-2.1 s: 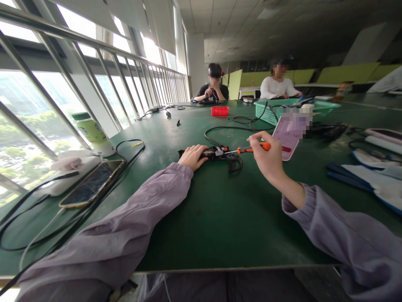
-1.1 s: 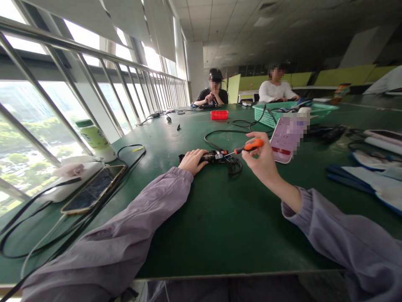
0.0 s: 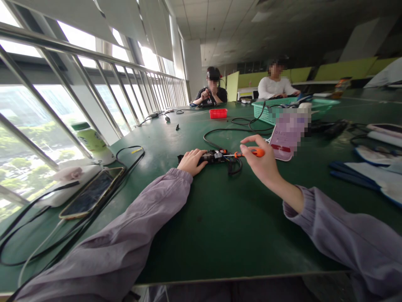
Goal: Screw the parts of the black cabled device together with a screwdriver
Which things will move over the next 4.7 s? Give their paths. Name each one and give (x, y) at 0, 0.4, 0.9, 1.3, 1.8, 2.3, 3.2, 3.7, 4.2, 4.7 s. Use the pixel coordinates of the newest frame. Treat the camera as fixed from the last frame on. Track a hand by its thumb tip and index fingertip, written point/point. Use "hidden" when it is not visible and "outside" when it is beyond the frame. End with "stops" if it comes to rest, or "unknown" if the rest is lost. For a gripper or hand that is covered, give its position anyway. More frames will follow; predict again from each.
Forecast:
orange and black screwdriver: (245, 154) (238, 159) (210, 197) (211, 192) (210, 191) (221, 163) (229, 147) (230, 149) (230, 147) (225, 149)
black cabled device: (205, 157) (205, 156) (201, 157) (169, 158) (133, 155) (127, 146) (203, 154) stops
left hand: (207, 162)/(208, 152) (207, 160)/(207, 149) (204, 163)/(204, 154) (171, 164)/(166, 163) (130, 158)/(128, 152) (127, 150)/(123, 144) (166, 150)/(171, 145) (154, 159)/(164, 157) (166, 164)/(169, 170) (217, 173)/(219, 175)
right hand: (242, 148)/(244, 146) (232, 159)/(234, 155) (208, 212)/(204, 203) (211, 206)/(207, 199) (211, 207)/(206, 200) (221, 172)/(215, 167) (226, 160)/(225, 149) (226, 161)/(225, 151) (226, 160)/(226, 151) (221, 160)/(220, 153)

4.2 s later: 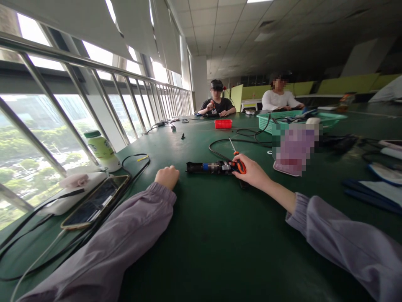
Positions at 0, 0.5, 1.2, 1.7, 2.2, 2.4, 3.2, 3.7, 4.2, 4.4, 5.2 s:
left hand: (173, 175)/(175, 181) (225, 187)/(227, 189) (220, 165)/(223, 165) (219, 166)/(223, 166) (219, 173)/(223, 168) (216, 177)/(222, 166) (227, 188)/(226, 188) (224, 168)/(228, 168) (226, 169)/(229, 169) stops

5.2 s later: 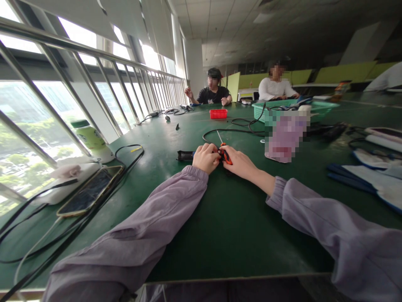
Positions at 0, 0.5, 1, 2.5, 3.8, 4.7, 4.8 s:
orange and black screwdriver: (224, 150) (242, 142) (241, 142) (223, 130) (225, 137) (220, 135) (220, 134)
left hand: (217, 158)/(220, 159) (213, 161)/(207, 149) (214, 164)/(205, 155) (214, 163)/(208, 155) (214, 163)/(210, 151) stops
right hand: (224, 162)/(220, 150) (240, 141)/(242, 140) (239, 137)/(241, 141) (219, 123)/(226, 122) (219, 135)/(228, 131) (213, 124)/(223, 129) (219, 130)/(220, 127)

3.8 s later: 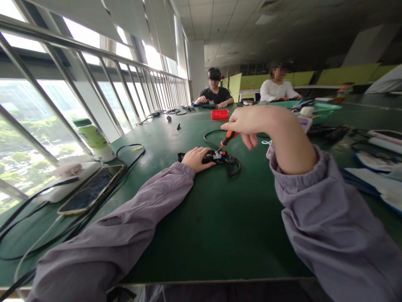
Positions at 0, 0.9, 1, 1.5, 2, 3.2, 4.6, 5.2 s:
right hand: (221, 135)/(230, 132) (215, 124)/(225, 130) (221, 130)/(222, 128) (224, 133)/(224, 131) (222, 135)/(221, 131) (224, 134)/(224, 132) (222, 132)/(219, 124) (217, 131)/(222, 132)

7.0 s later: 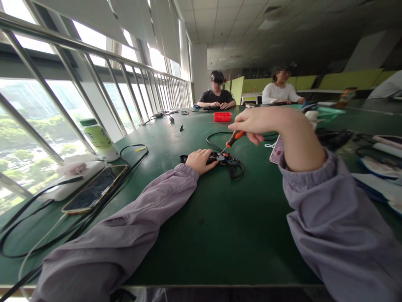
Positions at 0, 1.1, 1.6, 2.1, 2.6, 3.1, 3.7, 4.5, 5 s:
orange and black screwdriver: (234, 138) (232, 136) (232, 134) (229, 133) (247, 158) (246, 163) (247, 167) (244, 164) (249, 170)
right hand: (230, 131)/(236, 136) (229, 132)/(231, 131) (231, 133)/(231, 129) (228, 129)/(228, 121) (250, 162)/(249, 155) (247, 169)/(251, 156) (246, 170)/(247, 160) (246, 172)/(246, 161) (249, 170)/(249, 174)

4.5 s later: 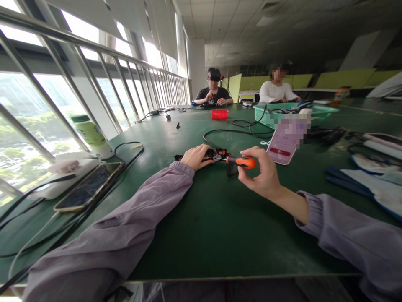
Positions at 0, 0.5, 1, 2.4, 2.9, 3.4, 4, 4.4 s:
orange and black screwdriver: (237, 161) (243, 167) (244, 163) (245, 160) (244, 154) (246, 160) (249, 155) (250, 157)
right hand: (239, 169)/(240, 158) (243, 167)/(242, 171) (245, 161)/(245, 165) (248, 160)/(250, 152) (247, 160)/(250, 149) (246, 158)/(248, 153) (252, 153)/(254, 148) (252, 154)/(251, 153)

